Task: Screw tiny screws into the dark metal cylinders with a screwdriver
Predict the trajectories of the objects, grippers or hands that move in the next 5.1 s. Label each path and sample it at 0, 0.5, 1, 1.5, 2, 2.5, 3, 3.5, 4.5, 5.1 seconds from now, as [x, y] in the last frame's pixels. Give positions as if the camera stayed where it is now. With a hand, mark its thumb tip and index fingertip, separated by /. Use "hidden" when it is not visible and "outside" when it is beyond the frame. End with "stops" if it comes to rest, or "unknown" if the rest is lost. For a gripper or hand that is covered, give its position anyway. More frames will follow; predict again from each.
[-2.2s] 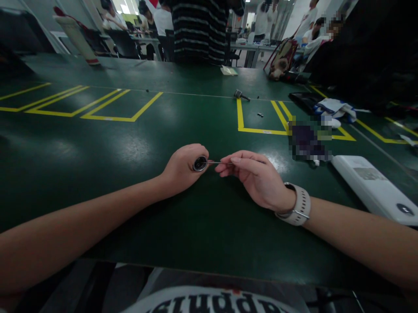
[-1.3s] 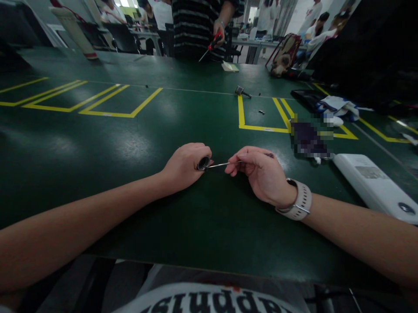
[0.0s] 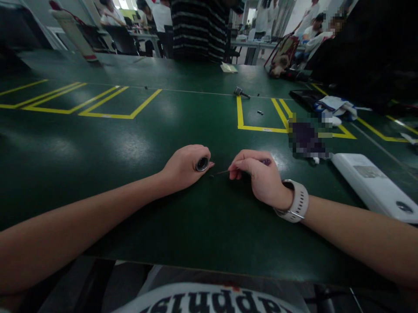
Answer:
purple-handled screwdriver: [243, 168] [248, 171] [239, 175] [238, 167] [238, 166] [234, 161] [235, 160] [237, 161] [245, 162] [249, 170]
right hand: [237, 163]/[233, 175] [239, 165]/[238, 179] [228, 175]/[223, 183] [225, 165]/[224, 173] [224, 165]/[220, 168] [231, 156]/[227, 161] [232, 155]/[228, 159] [232, 155]/[231, 163] [238, 157]/[242, 169] [238, 165]/[248, 181]

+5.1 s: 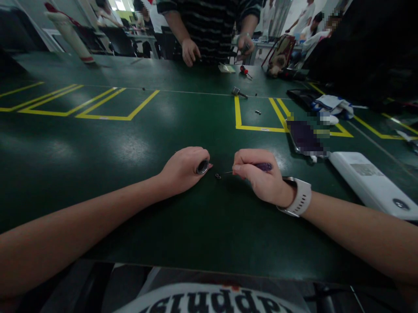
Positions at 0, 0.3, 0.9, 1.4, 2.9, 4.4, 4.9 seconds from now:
dark metal cylinder with silver rim: [202, 166] [204, 169] [204, 165] [202, 165] [203, 168] [200, 170] [172, 131]
purple-handled screwdriver: [247, 170] [245, 171] [240, 173] [238, 169] [239, 160] [240, 150] [207, 181]
left hand: [210, 166]/[205, 168] [215, 171]/[208, 170] [211, 167]/[206, 168] [210, 164]/[205, 167] [205, 165]/[205, 169] [214, 173]/[206, 173] [199, 137]/[182, 134]
right hand: [235, 165]/[246, 181] [234, 167]/[245, 183] [230, 174]/[232, 185] [225, 167]/[227, 179] [237, 153]/[239, 162] [231, 150]/[230, 151] [212, 188]/[196, 188]

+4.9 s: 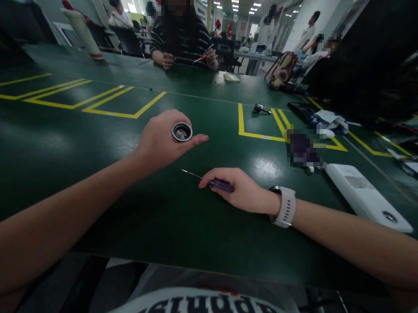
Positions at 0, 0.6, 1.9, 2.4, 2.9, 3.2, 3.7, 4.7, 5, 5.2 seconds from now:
dark metal cylinder with silver rim: [182, 132] [170, 121] [207, 159] [207, 164] [207, 165] [208, 165] [207, 166] [205, 157] [206, 159] [209, 163]
purple-handled screwdriver: [210, 182] [240, 162] [238, 198] [233, 202] [233, 208] [230, 209] [233, 208] [239, 200] [244, 197] [239, 195]
tiny black screw: [202, 189] [202, 189] [202, 189] [202, 189] [202, 189] [202, 189] [202, 189] [212, 191] hidden hidden
left hand: [207, 139]/[190, 135] [195, 121]/[185, 125] [212, 165]/[217, 153] [215, 168]/[220, 158] [214, 168]/[220, 158] [214, 167]/[220, 158] [213, 167]/[220, 160] [211, 163]/[209, 148] [213, 162]/[213, 150] [215, 166]/[214, 153]
right hand: [215, 189]/[200, 188] [232, 154]/[234, 164] [222, 196]/[221, 195] [218, 198]/[218, 198] [219, 200]/[218, 201] [216, 199]/[216, 201] [219, 201]/[219, 203] [224, 199]/[226, 207] [229, 193]/[225, 195] [226, 193]/[221, 191]

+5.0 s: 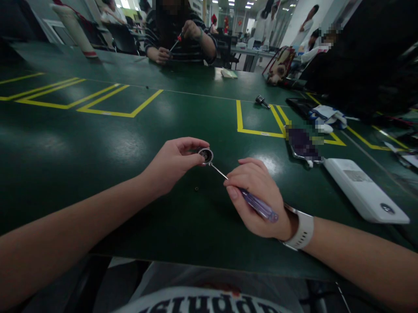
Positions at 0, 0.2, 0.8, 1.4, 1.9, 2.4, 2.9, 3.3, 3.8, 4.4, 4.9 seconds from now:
dark metal cylinder with silver rim: [205, 156] [207, 160] [207, 163] [200, 139] [201, 137] [210, 154] [213, 160] [213, 164] [212, 165] [209, 164] [203, 155]
purple-handled screwdriver: [244, 193] [239, 191] [235, 194] [230, 182] [240, 190] [246, 185] [238, 188] [237, 191] [236, 194] [236, 199] [237, 198]
tiny black screw: [197, 189] [197, 189] [197, 189] [197, 189] [212, 196] hidden hidden hidden hidden hidden hidden
left hand: [212, 159]/[212, 147] [214, 163]/[212, 150] [214, 163]/[216, 157] [206, 147]/[201, 131] [205, 143]/[204, 133] [214, 158]/[211, 147] [216, 164]/[207, 154] [216, 165]/[209, 156] [216, 165]/[209, 157] [212, 163]/[207, 155] [207, 156]/[209, 147]
right hand: [229, 190]/[225, 192] [226, 190]/[220, 188] [223, 191]/[216, 189] [218, 181]/[217, 188] [223, 188]/[226, 203] [234, 186]/[227, 186] [225, 188]/[220, 186] [224, 189]/[219, 190] [224, 191]/[219, 191] [222, 194]/[217, 195] [222, 196]/[217, 196]

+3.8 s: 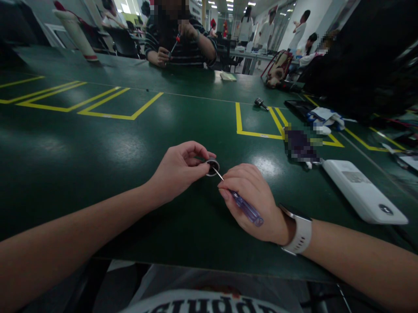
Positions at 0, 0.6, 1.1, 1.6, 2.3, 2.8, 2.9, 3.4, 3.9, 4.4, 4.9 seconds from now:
dark metal cylinder with silver rim: [212, 167] [209, 167] [203, 158] [200, 158] [200, 167] [201, 171] stops
purple-handled screwdriver: [236, 197] [235, 201] [236, 200] [237, 182] [238, 184] [240, 178] [237, 175] [240, 179] [240, 184] [242, 179] [239, 174]
left hand: [215, 167]/[209, 160] [212, 165]/[207, 157] [207, 158]/[209, 149] [203, 166]/[205, 154] [214, 170]/[207, 169] [210, 171]/[206, 175] [211, 169]/[205, 173] [209, 169]/[205, 173] [210, 171]/[206, 174] [210, 171]/[207, 174] [213, 170]/[207, 173]
right hand: [224, 193]/[219, 193] [222, 196]/[217, 197] [222, 198]/[217, 198] [225, 185]/[222, 183] [229, 189]/[220, 184] [235, 175]/[228, 179] [236, 172]/[229, 175] [233, 178]/[224, 181] [232, 184]/[222, 188] [234, 178]/[225, 182] [238, 170]/[232, 173]

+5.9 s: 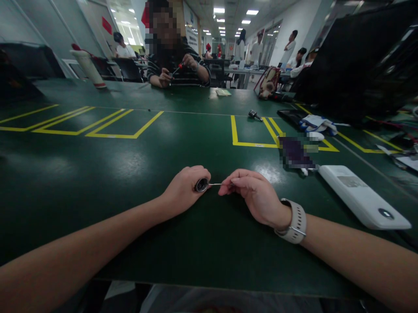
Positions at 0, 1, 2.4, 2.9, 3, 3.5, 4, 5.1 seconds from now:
purple-handled screwdriver: [234, 184] [239, 184] [235, 184] [234, 183] [235, 183] [235, 183] [236, 183] [234, 196]
right hand: [232, 181]/[225, 186] [232, 184]/[224, 189] [233, 181]/[225, 185] [233, 179]/[226, 183] [234, 178]/[227, 182] [233, 179]/[226, 183] [235, 179]/[229, 184] [225, 199]/[216, 203]

